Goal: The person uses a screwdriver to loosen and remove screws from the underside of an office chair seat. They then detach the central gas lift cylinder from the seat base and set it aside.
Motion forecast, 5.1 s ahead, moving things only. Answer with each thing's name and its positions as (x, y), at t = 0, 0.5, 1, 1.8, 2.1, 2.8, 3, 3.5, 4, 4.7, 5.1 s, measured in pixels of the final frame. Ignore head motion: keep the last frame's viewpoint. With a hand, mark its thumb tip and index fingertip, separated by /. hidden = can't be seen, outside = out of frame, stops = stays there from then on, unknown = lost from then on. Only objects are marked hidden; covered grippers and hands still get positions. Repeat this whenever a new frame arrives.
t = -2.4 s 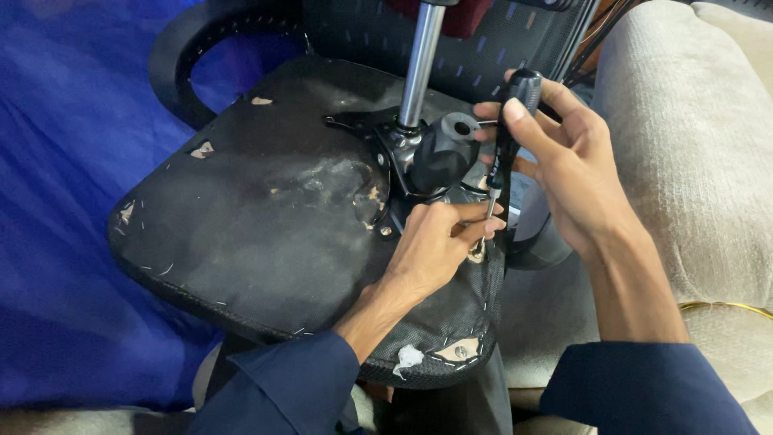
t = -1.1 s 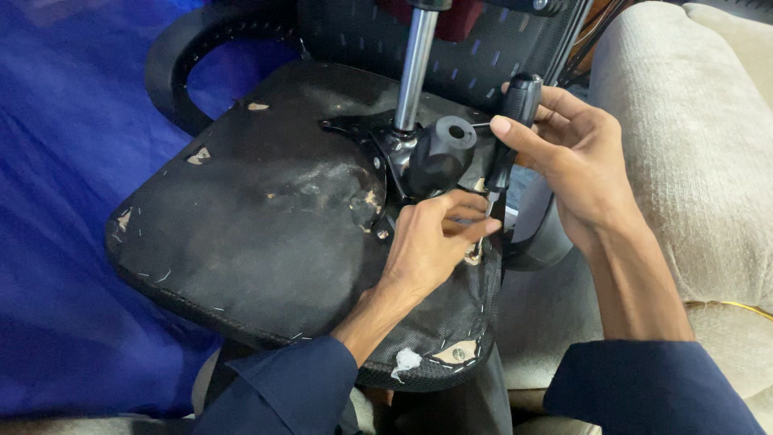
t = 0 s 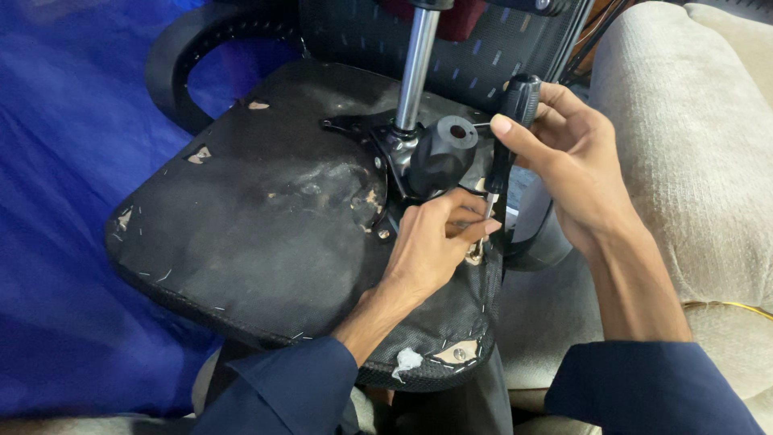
black-handled screwdriver: (504, 152) (499, 153) (496, 152) (491, 148) (493, 153) (487, 148) (485, 150) (490, 147) (500, 149) (487, 154) (485, 149)
left hand: (496, 225)/(486, 210) (490, 226)/(484, 211) (490, 227)/(480, 207) (484, 220)/(492, 199) (490, 229)/(482, 214) (486, 226)/(484, 211) (488, 226)/(485, 208) (485, 230)/(495, 201) (485, 232)/(496, 198) (495, 231)/(496, 196) (481, 225)/(493, 192)
right hand: (499, 123)/(503, 93) (496, 121)/(501, 95) (486, 120)/(494, 93) (515, 108)/(496, 81) (487, 124)/(492, 97) (515, 110)/(499, 86) (486, 124)/(495, 86) (502, 119)/(509, 81) (507, 119)/(498, 85) (487, 130)/(494, 85) (510, 108)/(498, 74)

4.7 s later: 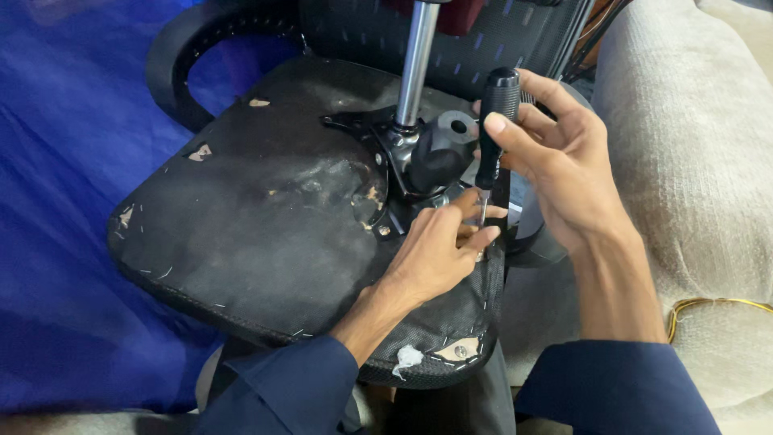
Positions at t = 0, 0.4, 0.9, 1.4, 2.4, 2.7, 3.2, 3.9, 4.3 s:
left hand: (499, 226)/(501, 191) (485, 220)/(497, 187) (492, 223)/(498, 204) (497, 224)/(495, 210) (495, 229)/(497, 214) (493, 225)/(498, 211) (492, 221)/(495, 198) (495, 222)/(488, 201) (497, 225)/(487, 196)
right hand: (492, 122)/(500, 76) (516, 100)/(504, 65) (496, 115)/(509, 84) (485, 123)/(497, 89) (484, 125)/(497, 90) (497, 119)/(498, 76) (504, 123)/(504, 83) (496, 126)/(499, 98) (496, 124)/(502, 94)

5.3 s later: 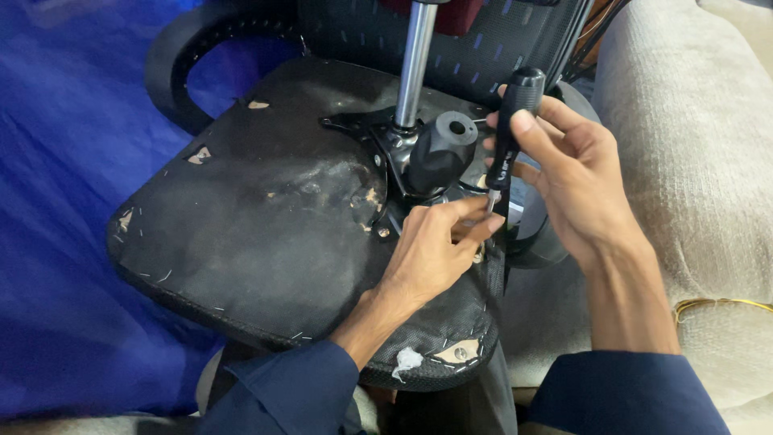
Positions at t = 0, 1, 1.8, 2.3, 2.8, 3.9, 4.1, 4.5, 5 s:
left hand: (496, 222)/(495, 200) (503, 207)/(502, 192) (506, 181)/(507, 168) (489, 170)/(510, 172) (482, 163)/(507, 175) (486, 174)/(507, 179) (476, 165)/(506, 179) (488, 168)/(513, 175) (480, 165)/(508, 181)
right hand: (516, 118)/(499, 104) (536, 108)/(518, 87) (505, 110)/(520, 75) (497, 123)/(512, 72) (493, 129)/(503, 82) (488, 123)/(506, 84) (525, 110)/(501, 83) (513, 106)/(500, 79) (512, 101)/(498, 82)

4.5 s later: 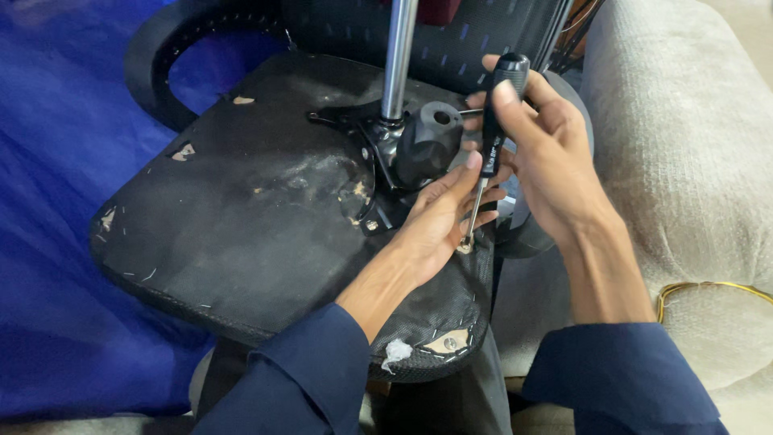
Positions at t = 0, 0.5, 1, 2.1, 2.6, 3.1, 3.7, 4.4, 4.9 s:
black-handled screwdriver: (494, 137) (486, 135) (480, 134) (473, 132) (470, 133) (478, 134) (475, 131) (484, 130) (499, 139)
left hand: (476, 157)/(502, 164) (468, 154)/(498, 170) (463, 152)/(498, 167) (460, 151)/(493, 167) (456, 154)/(490, 168) (460, 155)/(495, 171) (477, 162)/(479, 151) (468, 204)/(457, 185) (383, 205)/(366, 169)
right hand: (498, 92)/(485, 65) (497, 86)/(484, 68) (488, 92)/(493, 60) (492, 76)/(474, 55) (488, 78)/(463, 72) (494, 87)/(476, 64) (489, 91)/(478, 65) (484, 110)/(491, 83) (502, 96)/(493, 108)

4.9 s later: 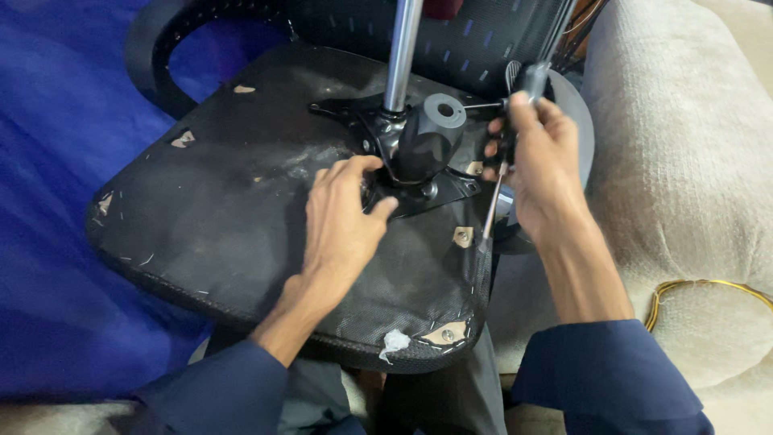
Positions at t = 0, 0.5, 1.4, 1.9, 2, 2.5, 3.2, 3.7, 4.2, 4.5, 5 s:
black-handled screwdriver: (510, 140) (473, 182) (500, 142) (477, 140) (479, 142) (489, 152) (477, 172) (473, 178) (447, 186) (415, 167) (397, 168)
chair gas lift cylinder with black mounting mechanism: (399, 124) (397, 125) (392, 128) (392, 128) (392, 128) (392, 128) (392, 128) (400, 126) (381, 122) (368, 113) (351, 111)
left hand: (391, 201)/(376, 165) (370, 188)/(375, 169) (359, 202)/(366, 192) (364, 223)/(363, 212) (369, 226)/(364, 213) (372, 226)/(362, 218) (375, 171)/(367, 171) (375, 193)/(369, 178) (340, 183)/(339, 173) (306, 172)/(313, 163) (289, 164)/(297, 153)
right hand: (516, 98)/(505, 109) (454, 162)/(468, 140) (492, 103)/(496, 106) (478, 96)/(475, 113) (481, 99)/(479, 114) (495, 103)/(490, 119) (481, 133)/(474, 139) (451, 159)/(454, 150) (424, 168)/(432, 151) (401, 180)/(415, 155) (387, 196)/(395, 170)

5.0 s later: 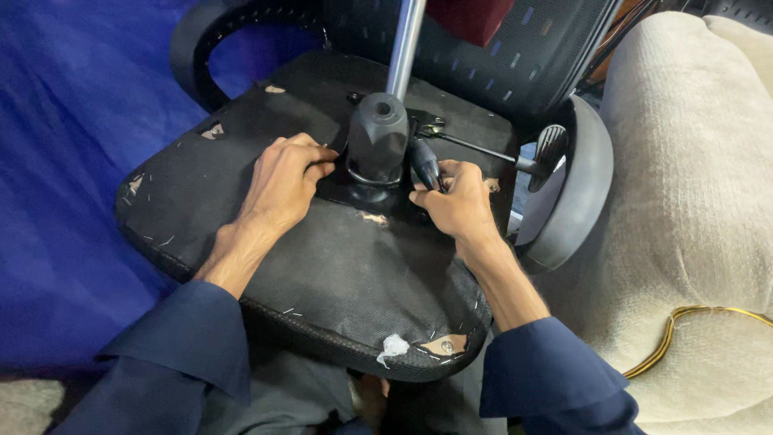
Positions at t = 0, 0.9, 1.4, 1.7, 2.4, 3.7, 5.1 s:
black-handled screwdriver: (428, 173) (413, 175) (405, 181) (403, 181) (406, 182) (441, 175) (495, 165)
chair gas lift cylinder with black mounting mechanism: (389, 117) (370, 122) (367, 127) stops
left hand: (327, 164)/(335, 154) (308, 154)/(317, 139) (306, 161)/(311, 146) (305, 158)/(313, 142) (298, 167)/(314, 145) (301, 149)/(306, 143) (386, 251)/(379, 246)
right hand: (417, 198)/(425, 175) (392, 199)/(398, 187) (384, 204)/(389, 189) (387, 207)/(391, 193) (390, 209)/(392, 193) (414, 148)/(415, 168) (474, 159)/(510, 136)

